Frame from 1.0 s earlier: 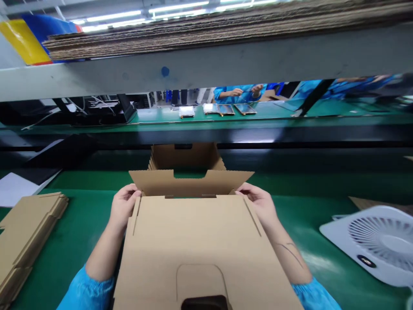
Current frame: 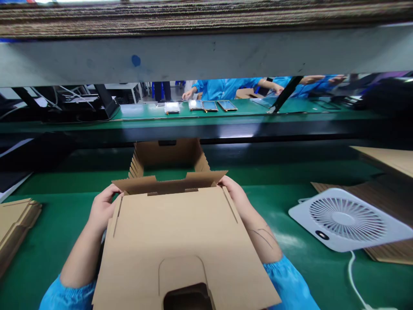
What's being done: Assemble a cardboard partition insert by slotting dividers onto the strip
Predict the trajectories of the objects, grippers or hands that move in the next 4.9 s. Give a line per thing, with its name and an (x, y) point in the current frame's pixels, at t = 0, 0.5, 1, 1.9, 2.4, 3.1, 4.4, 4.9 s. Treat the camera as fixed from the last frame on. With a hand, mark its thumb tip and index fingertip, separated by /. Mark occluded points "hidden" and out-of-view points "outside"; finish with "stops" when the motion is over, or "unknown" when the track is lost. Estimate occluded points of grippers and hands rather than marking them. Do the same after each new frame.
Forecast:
notched cardboard divider: (179, 237) (179, 237) (179, 237) (175, 214) (174, 211) (174, 172) (172, 171) (170, 183)

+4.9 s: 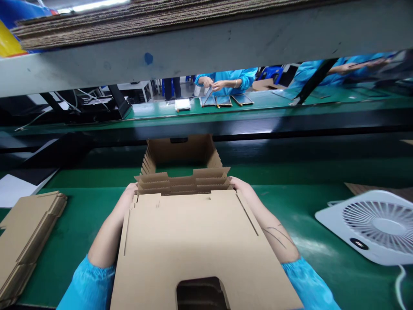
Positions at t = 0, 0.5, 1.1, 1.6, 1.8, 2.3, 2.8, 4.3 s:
notched cardboard divider: (195, 241) (195, 241) (195, 238) (190, 211) (190, 212) (194, 219) (192, 215) (186, 171)
notched cardboard divider: hidden hidden hidden hidden hidden (195, 267) (190, 227) (190, 227)

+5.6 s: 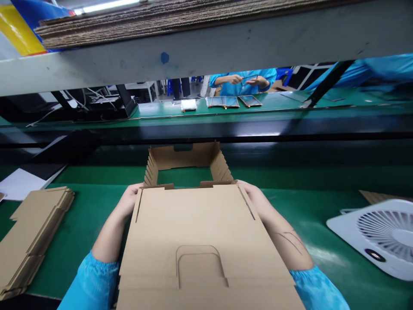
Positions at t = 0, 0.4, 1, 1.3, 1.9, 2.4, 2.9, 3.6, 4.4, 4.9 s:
notched cardboard divider: (196, 227) (195, 226) (196, 216) (195, 215) (196, 211) (190, 208) (191, 209) (190, 208) (187, 179) (187, 173)
notched cardboard divider: (199, 251) (198, 250) (196, 233) (196, 232) (200, 227) stops
left hand: (152, 192)/(148, 193) (135, 191)/(141, 176) (140, 183)/(139, 182) (139, 184)/(139, 185) (139, 185)/(140, 183) (138, 181)/(138, 180) (136, 186)/(134, 190) (135, 187)/(136, 186) stops

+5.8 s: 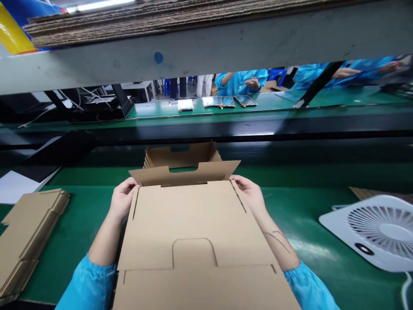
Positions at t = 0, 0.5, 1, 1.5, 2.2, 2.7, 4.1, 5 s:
notched cardboard divider: (184, 177) (185, 183) (184, 189) (185, 194) hidden hidden hidden hidden
notched cardboard divider: (192, 222) (192, 222) (192, 222) (192, 222) (189, 214) (186, 185) (185, 180) (185, 187)
slotted cardboard partition frame: (181, 158) (181, 158) (187, 171) (187, 174) (183, 171) stops
left hand: (143, 186)/(139, 188) (147, 193)/(144, 191) (143, 190)/(140, 190) (128, 207)/(139, 186) (137, 189)/(136, 186) (137, 184)/(136, 181) (141, 188)/(138, 188) (122, 249)/(146, 181)
right hand: (227, 181)/(227, 182) (224, 189)/(226, 190) (233, 182)/(232, 190) (249, 206)/(234, 187) (234, 182)/(230, 181) (229, 181)/(229, 184) (229, 183)/(230, 186) (279, 247)/(229, 183)

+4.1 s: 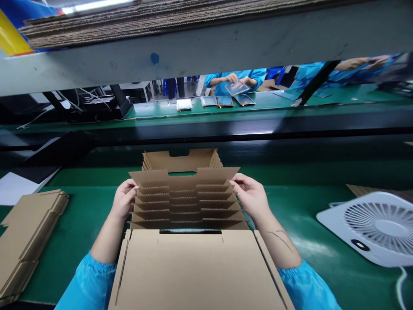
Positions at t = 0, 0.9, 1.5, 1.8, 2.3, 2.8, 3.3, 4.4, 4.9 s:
notched cardboard divider: (194, 277) (194, 277) (191, 228) (191, 219) (188, 209) (188, 209) (188, 206) (185, 168) (182, 176)
left hand: (140, 188)/(137, 188) (122, 248)/(144, 181) (131, 193)/(137, 175) (132, 190)/(137, 181) (137, 180)/(136, 178) (137, 183)/(136, 183) (139, 182)/(137, 182) (139, 181)/(136, 186) (141, 183)/(138, 183)
right hand: (227, 182)/(228, 184) (275, 244)/(227, 182) (241, 187)/(230, 171) (236, 183)/(232, 175) (234, 180)/(230, 174) (232, 180)/(226, 179) (230, 179)/(226, 181) stops

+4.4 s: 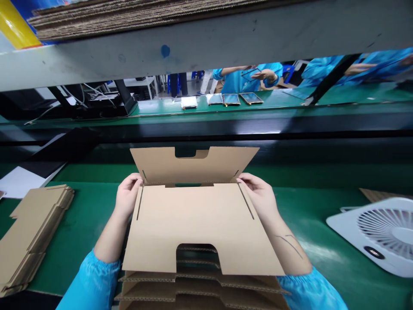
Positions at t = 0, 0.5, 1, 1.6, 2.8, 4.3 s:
notched cardboard divider: (192, 167) (188, 174) (190, 181) (190, 177) stops
notched cardboard divider: (196, 224) (196, 224) (196, 224) (192, 206) (193, 183) (191, 166)
left hand: (144, 179)/(141, 184) (145, 181)/(142, 180) (153, 193)/(149, 186) (138, 183)/(139, 171) (133, 187)/(139, 177) (136, 180)/(143, 177)
right hand: (235, 179)/(235, 182) (234, 179)/(235, 181) (227, 190)/(228, 190) (245, 182)/(239, 171) (248, 187)/(238, 180) (245, 179)/(232, 176)

